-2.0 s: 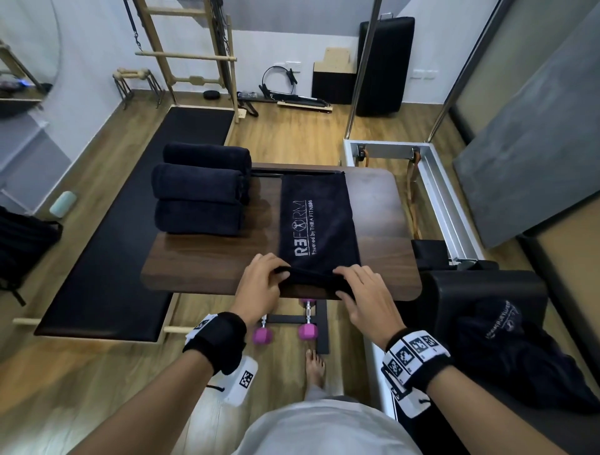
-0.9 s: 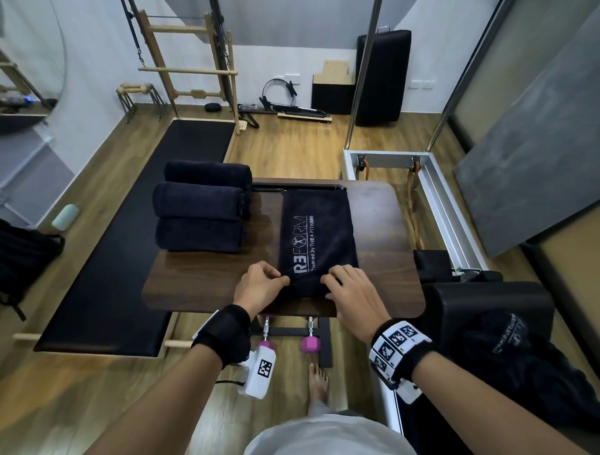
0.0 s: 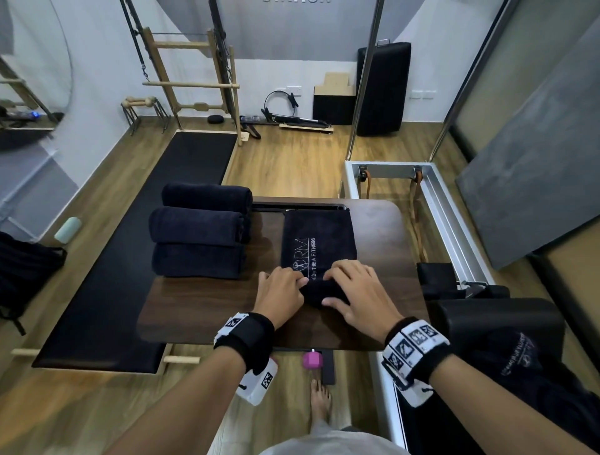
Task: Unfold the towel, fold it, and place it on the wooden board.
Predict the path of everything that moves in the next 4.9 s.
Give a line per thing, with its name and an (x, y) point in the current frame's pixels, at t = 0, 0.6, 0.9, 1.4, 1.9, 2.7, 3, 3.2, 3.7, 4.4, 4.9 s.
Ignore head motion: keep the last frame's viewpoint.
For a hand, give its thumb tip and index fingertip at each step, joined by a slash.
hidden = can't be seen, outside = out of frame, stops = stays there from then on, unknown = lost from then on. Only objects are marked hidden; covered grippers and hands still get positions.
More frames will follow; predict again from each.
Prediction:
dark navy towel with white logo: (319, 255) (322, 256) (322, 255) (326, 255) (324, 252) (328, 237) (328, 236) (328, 238) (326, 262) (223, 299) (199, 283)
left hand: (300, 277)/(301, 289) (310, 294)/(305, 274) (309, 275)/(303, 270) (313, 278)/(309, 252) (309, 246)/(307, 249) (310, 215)/(297, 221) (308, 212)/(301, 216) (305, 216)/(301, 218) (300, 242)/(292, 239) (168, 287)/(162, 290) (150, 265)/(145, 283)
right hand: (326, 304)/(327, 283) (342, 282)/(329, 275) (323, 284)/(329, 265) (336, 263)/(331, 259) (335, 262)/(335, 244) (359, 224)/(370, 210) (362, 229)/(363, 220) (361, 229)/(361, 223) (359, 257)/(362, 248) (245, 297)/(253, 293) (218, 276)/(230, 282)

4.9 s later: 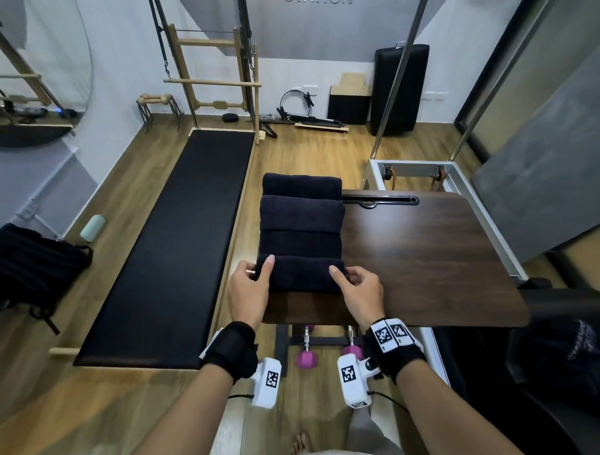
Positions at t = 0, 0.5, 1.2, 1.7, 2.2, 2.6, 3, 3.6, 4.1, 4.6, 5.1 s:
dark navy towel with white logo: (572, 349) (572, 349) (572, 349) (572, 349) (572, 349) (572, 349) (572, 349) (572, 369) outside outside (533, 369)
left hand: (270, 256)/(263, 273) (274, 258)/(263, 277) (273, 290)/(261, 272) (279, 296)/(255, 276) (423, 319)/(409, 326) (571, 373)/(559, 373) outside outside outside outside outside
right hand: (333, 266)/(339, 272) (324, 284)/(331, 282) (328, 289)/(340, 282) (349, 296)/(354, 289) (427, 323)/(428, 330) (572, 390)/(567, 394) outside outside outside outside outside

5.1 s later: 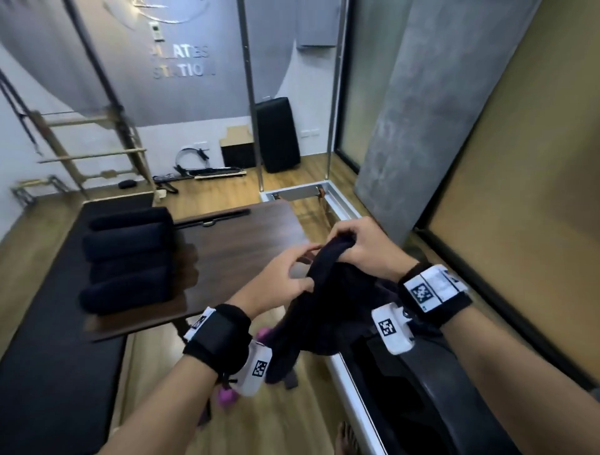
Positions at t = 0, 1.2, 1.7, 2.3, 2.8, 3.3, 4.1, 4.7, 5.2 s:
dark navy towel with white logo: (319, 305) (283, 306) (256, 314) (248, 286) (249, 253) (255, 257) (250, 256) (254, 265) (248, 250)
left hand: (312, 283)/(322, 254) (251, 236)/(246, 232) (162, 247)/(150, 251) (150, 226)/(145, 232) (176, 206)/(174, 207) (187, 214)/(187, 211) (205, 265)/(208, 269) (212, 301)/(207, 305) (216, 216)/(215, 219)
right hand: (330, 259)/(331, 253) (305, 300)/(312, 296) (336, 259)/(339, 254) (320, 207)/(319, 209) (289, 189)/(287, 190) (278, 198)/(279, 201) (285, 246)/(283, 250) (309, 274)/(312, 276) (263, 208)/(265, 212)

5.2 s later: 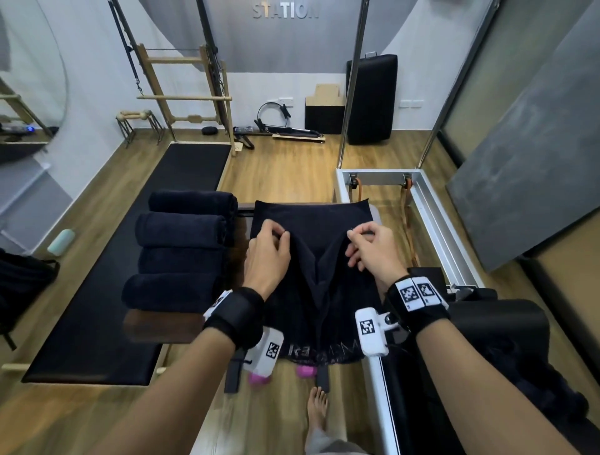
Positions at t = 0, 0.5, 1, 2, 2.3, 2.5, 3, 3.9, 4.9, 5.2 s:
dark navy towel with white logo: (317, 281) (316, 283) (312, 273) (312, 260) (317, 244) (319, 237) (322, 237) (319, 238) (322, 230) (325, 216)
left hand: (287, 229)/(285, 234) (268, 277)/(261, 275) (250, 283)/(246, 281) (267, 282)/(262, 285) (269, 224)/(268, 224) (274, 211)/(277, 206) (267, 201)/(270, 201) (270, 198)/(266, 206) (269, 197)/(266, 196) (261, 178)/(254, 181)
right hand: (349, 230)/(351, 236) (364, 288)/(370, 284) (369, 285)/(375, 278) (369, 289)/(367, 293) (370, 242)/(370, 230) (377, 214)/(375, 204) (367, 202)/(366, 198) (360, 203)/(363, 201) (375, 199)/(373, 194) (405, 185)/(400, 184)

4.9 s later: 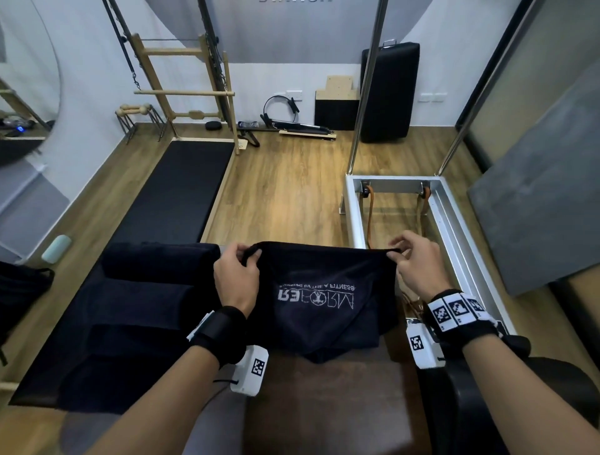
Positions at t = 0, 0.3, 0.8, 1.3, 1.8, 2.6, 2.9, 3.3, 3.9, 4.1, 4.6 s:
dark navy towel with white logo: (321, 298) (322, 307) (289, 402) outside outside (293, 392) (302, 421) (315, 363) (319, 335) (312, 336) (313, 358)
left hand: (256, 250)/(252, 251) (237, 250)/(228, 251) (119, 256)/(122, 273) (116, 302)/(131, 313) (88, 316)/(125, 313) (166, 375)/(182, 377) (180, 400)/(193, 409) (214, 301)/(227, 310) (279, 296)/(276, 301) (345, 356)/(328, 366) (298, 372)/(298, 339)
right hand: (390, 254)/(389, 249) (435, 255)/(428, 255) (535, 283)/(534, 287) (578, 329)/(560, 333) (598, 339)/(582, 351) (445, 400)/(439, 407) (434, 423)/(428, 430) (417, 317)/(413, 324) (385, 301)/(385, 300) (375, 318)/(373, 320) (337, 427)/(329, 422)

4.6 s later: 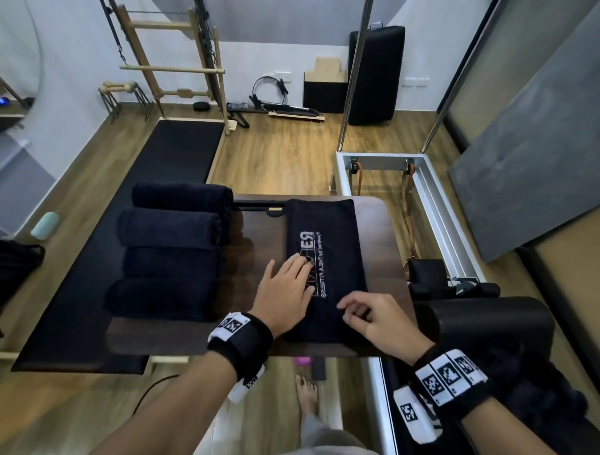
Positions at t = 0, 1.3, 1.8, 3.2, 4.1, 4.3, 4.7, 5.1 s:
dark navy towel with white logo: (324, 268) (327, 287) (325, 281) (325, 270) (325, 260) (325, 255) (323, 246) (324, 235)
left hand: (311, 285)/(309, 262) (293, 331)/(297, 332) (292, 315)/(287, 323) (311, 307)/(306, 296) (308, 293)/(302, 286) (301, 277)/(301, 276) (309, 255)/(302, 249) (311, 244)/(300, 242)
right hand: (346, 318)/(339, 313) (345, 359)/(353, 342) (356, 330)/(357, 333) (344, 301)/(346, 293) (355, 281)/(348, 281) (338, 277)/(345, 264) (344, 262)/(338, 254) (328, 256)/(340, 244)

